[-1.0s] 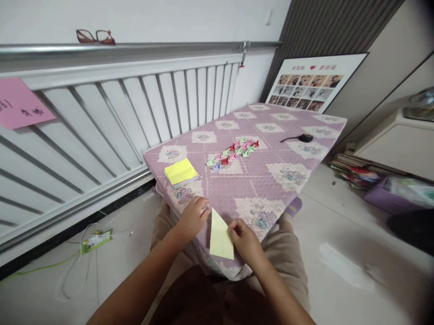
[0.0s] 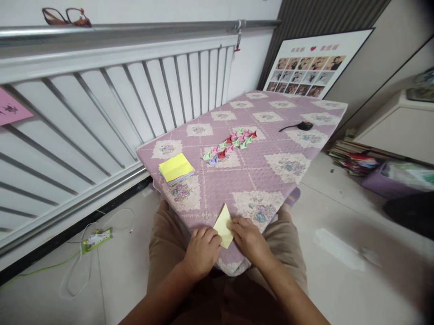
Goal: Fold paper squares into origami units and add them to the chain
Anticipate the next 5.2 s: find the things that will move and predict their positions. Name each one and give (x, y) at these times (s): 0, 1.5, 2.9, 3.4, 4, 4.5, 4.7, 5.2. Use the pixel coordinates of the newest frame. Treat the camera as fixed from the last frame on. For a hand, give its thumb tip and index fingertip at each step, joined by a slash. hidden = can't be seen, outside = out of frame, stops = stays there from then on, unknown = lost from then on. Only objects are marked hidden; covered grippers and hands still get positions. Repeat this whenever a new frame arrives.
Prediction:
pale yellow origami paper: (224, 228) (223, 224) (223, 225) (232, 221) (227, 231) (226, 234) (218, 240) (222, 241)
left hand: (220, 247)/(221, 241) (210, 231)/(207, 231) (212, 257)/(212, 235) (208, 249)/(206, 231) (223, 236)/(224, 238) (220, 237)/(223, 235) (220, 244)/(226, 235) (221, 246)/(226, 235)
right hand: (234, 229)/(228, 231) (227, 225)/(233, 231) (230, 230)/(235, 231) (234, 230)/(238, 240) (224, 242)/(222, 242) (247, 243)/(245, 238) (236, 245)/(231, 240) (227, 260)/(224, 258)

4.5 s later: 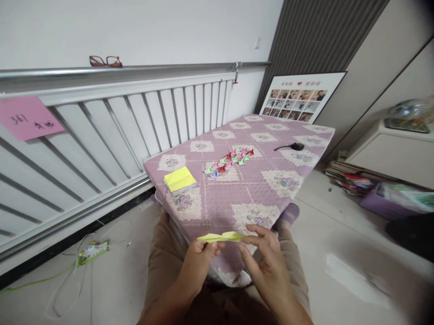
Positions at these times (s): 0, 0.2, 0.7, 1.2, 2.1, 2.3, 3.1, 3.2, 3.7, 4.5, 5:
pale yellow origami paper: (224, 237) (218, 243) (221, 244) (225, 263) (227, 271) (229, 273) (228, 261) (228, 257) (228, 249) (227, 245) (231, 249)
left hand: (219, 241)/(222, 240) (220, 247)/(224, 239) (220, 249)/(225, 240) (219, 251)/(225, 247) (219, 259)/(233, 251) (218, 260)/(228, 263) (218, 259)/(215, 260) (218, 257)/(215, 258) (216, 252)/(219, 250) (231, 257)/(232, 261) (230, 256)/(233, 262)
right hand: (243, 245)/(241, 240) (233, 247)/(229, 242) (226, 260)/(222, 259) (236, 266)/(222, 269) (227, 269)/(224, 275) (229, 273)/(227, 276) (237, 260)/(230, 263) (236, 253)/(231, 260) (232, 248)/(241, 261) (234, 251)/(238, 260) (234, 246)/(233, 250)

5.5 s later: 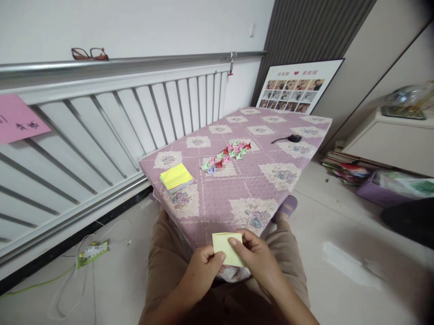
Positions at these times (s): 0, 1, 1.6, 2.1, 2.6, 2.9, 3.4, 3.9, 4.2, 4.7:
pale yellow origami paper: (229, 248) (220, 237) (222, 229) stops
left hand: (224, 253)/(227, 261) (213, 248)/(215, 252) (229, 263)/(227, 241) (227, 260)/(222, 235) (223, 259)/(226, 238) (222, 259)/(226, 237) (224, 259)/(226, 237) (212, 225)/(215, 221) (213, 226)/(215, 228) (214, 237)/(220, 231)
right hand: (230, 238)/(230, 240) (222, 223)/(222, 231) (228, 216)/(224, 209) (226, 248)/(219, 233) (235, 231)/(232, 223) (224, 223)/(222, 212) (225, 226)/(224, 226) (227, 228)/(228, 229) (230, 229)/(228, 231) (233, 236)/(229, 234)

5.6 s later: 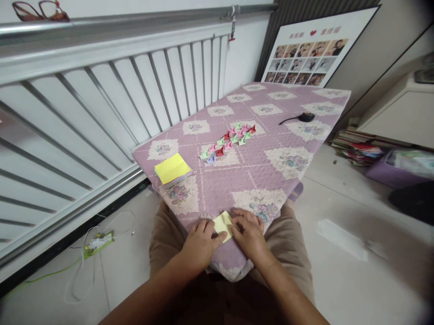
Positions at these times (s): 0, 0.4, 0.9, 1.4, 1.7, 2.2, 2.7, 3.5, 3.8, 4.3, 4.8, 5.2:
pale yellow origami paper: (224, 226) (224, 226) (224, 225) (225, 226) (225, 226) (227, 227) (227, 227) (225, 224) (223, 220) (225, 237) (224, 233) (224, 234)
left hand: (217, 243)/(226, 233) (217, 240)/(223, 232) (217, 243)/(225, 233) (216, 245)/(226, 234) (216, 245)/(225, 236) (221, 225)/(220, 214) (222, 227)/(220, 218) (220, 224)/(225, 218) (218, 218)/(222, 219) (220, 240)/(219, 242) (216, 238)/(214, 242) (216, 233)/(212, 237)
right hand: (234, 224)/(231, 225) (232, 233)/(230, 234) (232, 239)/(225, 233) (234, 225)/(236, 211) (230, 225)/(231, 216) (229, 226)/(232, 213) (229, 227)/(231, 215) (230, 224)/(227, 213) (229, 219)/(229, 223) (231, 237)/(228, 240) (234, 236)/(235, 240) (232, 231)/(238, 239)

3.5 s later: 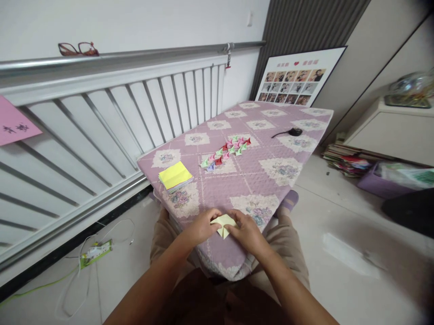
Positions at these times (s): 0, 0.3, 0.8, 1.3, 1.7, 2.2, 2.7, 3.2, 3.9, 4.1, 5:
pale yellow origami paper: (223, 225) (221, 221) (223, 238) (222, 234) (222, 234) (222, 233) (220, 234) stops
left hand: (218, 225)/(223, 219) (217, 219)/(220, 220) (219, 240)/(218, 243) (215, 239)/(213, 243) (215, 234)/(211, 239) (215, 235)/(211, 237) (213, 236)/(210, 239) (216, 243)/(217, 237) (216, 236)/(216, 237) (214, 235)/(216, 236) (214, 233)/(217, 228)
right hand: (227, 224)/(224, 215) (227, 219)/(226, 223) (229, 237)/(226, 240) (231, 236)/(233, 240) (230, 231)/(236, 239) (228, 242)/(222, 236) (221, 249)/(218, 233) (225, 242)/(218, 230) (224, 234)/(219, 231) (222, 232)/(221, 234) (220, 234)/(217, 232)

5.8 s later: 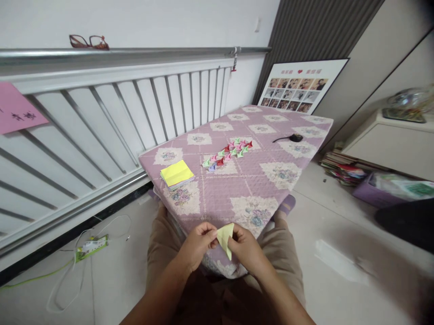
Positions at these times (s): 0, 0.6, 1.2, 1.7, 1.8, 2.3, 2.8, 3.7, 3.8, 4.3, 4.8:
left hand: (218, 230)/(216, 232) (224, 245)/(230, 242) (222, 245)/(219, 244) (222, 246)/(221, 244) (222, 246)/(223, 243) (221, 245)/(220, 245) (221, 239)/(221, 242) (221, 240)/(226, 244) (223, 240)/(227, 244) (229, 243)/(228, 241) (230, 244)/(230, 241)
right hand: (224, 236)/(220, 236) (228, 238)/(228, 239) (230, 233)/(230, 238) (232, 233)/(233, 240) (233, 233)/(233, 240) (236, 234)/(234, 240) (235, 237)/(231, 230) (236, 249)/(229, 253) (233, 245)/(229, 249) (232, 237)/(230, 243) (231, 233)/(235, 241)

